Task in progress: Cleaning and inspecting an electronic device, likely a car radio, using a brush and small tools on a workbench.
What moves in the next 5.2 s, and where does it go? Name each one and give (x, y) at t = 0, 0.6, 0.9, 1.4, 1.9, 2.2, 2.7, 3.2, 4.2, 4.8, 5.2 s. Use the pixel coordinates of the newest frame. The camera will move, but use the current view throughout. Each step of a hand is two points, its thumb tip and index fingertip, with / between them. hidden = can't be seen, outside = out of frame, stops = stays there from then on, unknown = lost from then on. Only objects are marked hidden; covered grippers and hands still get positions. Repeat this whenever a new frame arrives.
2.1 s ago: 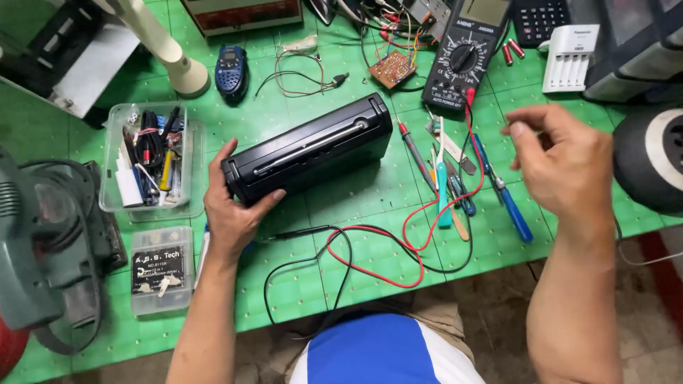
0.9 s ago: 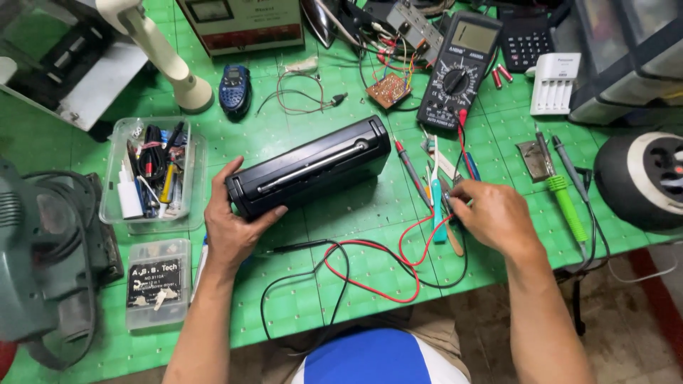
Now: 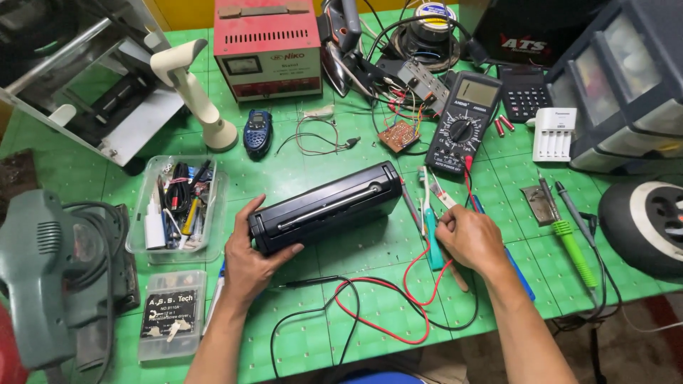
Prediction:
black portable radio: (327, 207) (326, 202) (317, 198) (317, 199) (325, 202) (329, 197) (335, 208) (342, 215) stops
small black screwdriver: (456, 216) (455, 201) (462, 208) hidden hidden hidden hidden hidden (375, 249) stops
black multimeter probe with lead: (312, 281) (312, 281) (312, 281) (312, 281) (312, 281) (312, 281) (350, 308) (364, 302) (363, 294) stops
red multimeter lead: (416, 302) (416, 302) (416, 302) (416, 302) (416, 302) (423, 304) (436, 273) (404, 314) stops
left hand: (304, 248)/(260, 194) (295, 239)/(254, 192) (277, 214)/(256, 199) (263, 212)/(263, 220) (276, 214)/(267, 222) (290, 196)/(276, 210) (293, 237)/(280, 245) (310, 254)/(280, 257) (336, 274)/(298, 281) (207, 227)/(198, 222) (177, 221)/(183, 209)
right hand: (439, 227)/(446, 226) (453, 205)/(456, 195) (451, 199)/(452, 195) (429, 209)/(428, 207) (403, 241)/(400, 242) (326, 320)/(322, 277) (365, 301)/(354, 297) (370, 311)/(362, 294) (379, 253)/(378, 220) (375, 258)/(379, 230) (378, 255)/(382, 231)

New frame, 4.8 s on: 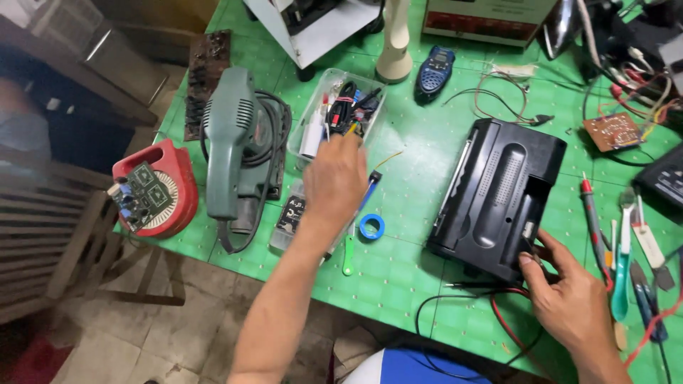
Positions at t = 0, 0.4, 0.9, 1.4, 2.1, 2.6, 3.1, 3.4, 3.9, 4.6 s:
left hand: (364, 155)/(358, 147) (331, 138)/(340, 128) (329, 123)/(334, 94) (318, 133)/(338, 99) (318, 127)/(337, 106) (337, 165)/(345, 99) (306, 138)/(342, 93) (304, 128)/(334, 98) (342, 151)/(344, 110) (342, 155)/(342, 114)

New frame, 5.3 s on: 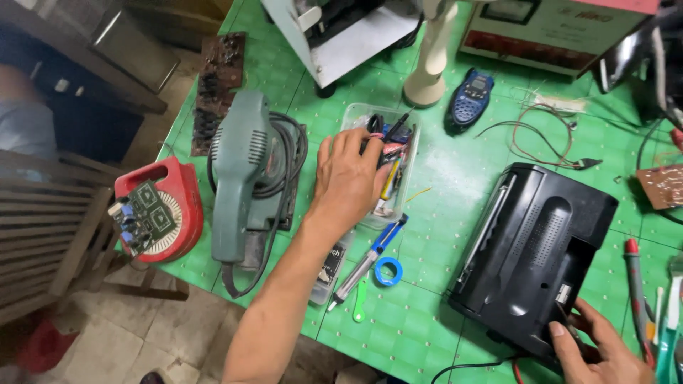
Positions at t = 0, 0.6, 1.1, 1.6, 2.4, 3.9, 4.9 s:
bundled black and red cable: (376, 134) (384, 143) (380, 154) (380, 154) (380, 154) (373, 143) (383, 144)
white plug charger: hidden hidden (347, 186) (346, 176) (359, 134) hidden hidden
left hand: (388, 168)/(377, 151) (374, 158)/(378, 141) (340, 143)/(343, 127) (350, 170)/(332, 155) (359, 145)/(348, 134) (364, 140)/(348, 146) (372, 149)/(365, 143)

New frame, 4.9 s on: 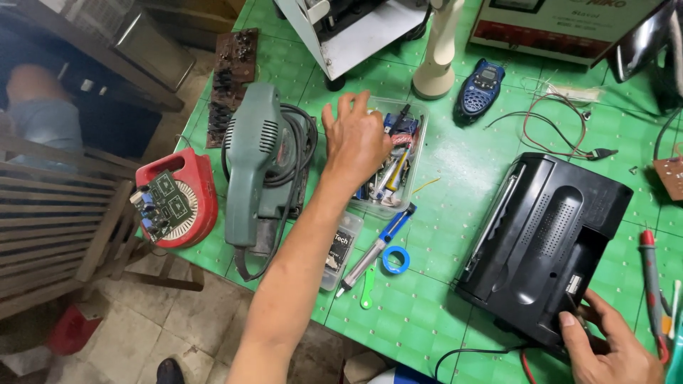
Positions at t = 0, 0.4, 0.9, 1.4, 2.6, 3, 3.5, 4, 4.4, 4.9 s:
small black screwdriver: (574, 307) (573, 307) (572, 307) (575, 308) (574, 307) (574, 308) (576, 309) (579, 309) (587, 317) (581, 293)
bundled black and red cable: (393, 133) hidden hidden hidden (383, 125) (378, 131) (372, 138) (367, 145) stops
left hand: (382, 139)/(375, 133) (406, 144)/(403, 122) (408, 141)/(405, 118) (390, 140)/(386, 127) (381, 130)/(381, 116) (391, 137)/(392, 124) (410, 145)/(409, 127) (540, 265)/(540, 261) (555, 275)/(550, 277) (553, 283)/(550, 276)
right hand: (566, 311)/(590, 289) (565, 312)/(588, 290) (564, 312)/(588, 290) (565, 312)/(591, 290) (563, 313)/(588, 289) (565, 313)/(585, 288) (566, 323)/(584, 296) (567, 317)/(587, 292) (582, 330)/(597, 305) (600, 301)/(603, 304)

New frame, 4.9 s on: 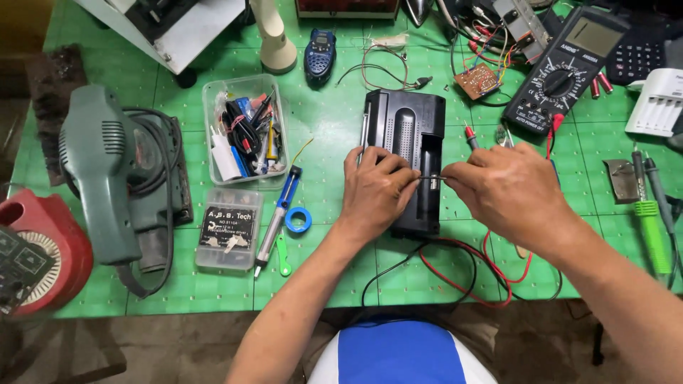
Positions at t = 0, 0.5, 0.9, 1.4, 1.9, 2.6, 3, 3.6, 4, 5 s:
left hand: (420, 180)/(416, 175) (416, 181)/(411, 181) (417, 207)/(401, 166) (414, 216)/(357, 163) (414, 215)/(359, 163) (413, 217)/(357, 164) (413, 219)/(353, 165) (404, 244)/(336, 178) (391, 226)/(343, 197) (408, 220)/(407, 187)
right hand: (450, 177)/(453, 179) (443, 176)/(448, 169) (440, 167)/(448, 177) (430, 169)/(434, 175) (429, 167)/(439, 175) (423, 165)/(438, 170) (421, 166)/(435, 169) (428, 162)/(441, 169) (418, 168)/(440, 159) (427, 163)/(438, 169)

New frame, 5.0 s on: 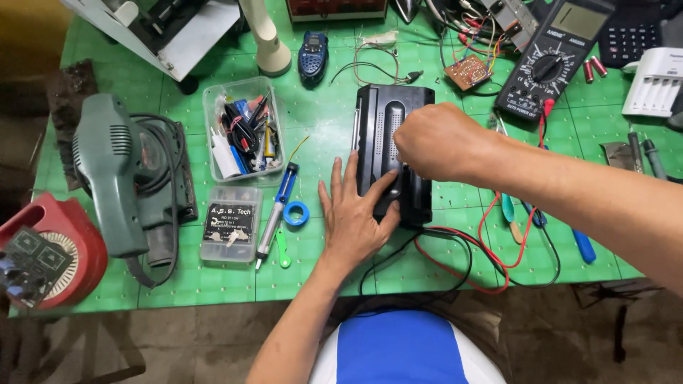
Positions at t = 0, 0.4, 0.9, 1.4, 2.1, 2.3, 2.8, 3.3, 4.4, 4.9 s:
small black screwdriver: hidden hidden hidden (421, 115) (439, 77) (436, 78) (433, 84) stops
left hand: (397, 205)/(394, 174) (398, 206)/(394, 173) (414, 211)/(394, 172) (416, 209)/(398, 172) (425, 174)/(403, 123) (432, 150)/(416, 98) stops
right hand: (413, 150)/(424, 155) (412, 152)/(424, 159) (409, 150)/(421, 158) (441, 102)/(453, 102) (455, 65)/(448, 72) (452, 66)/(443, 76) (447, 74)/(441, 82) (431, 82)/(451, 80) (427, 78)/(459, 76) (443, 79)/(444, 77)

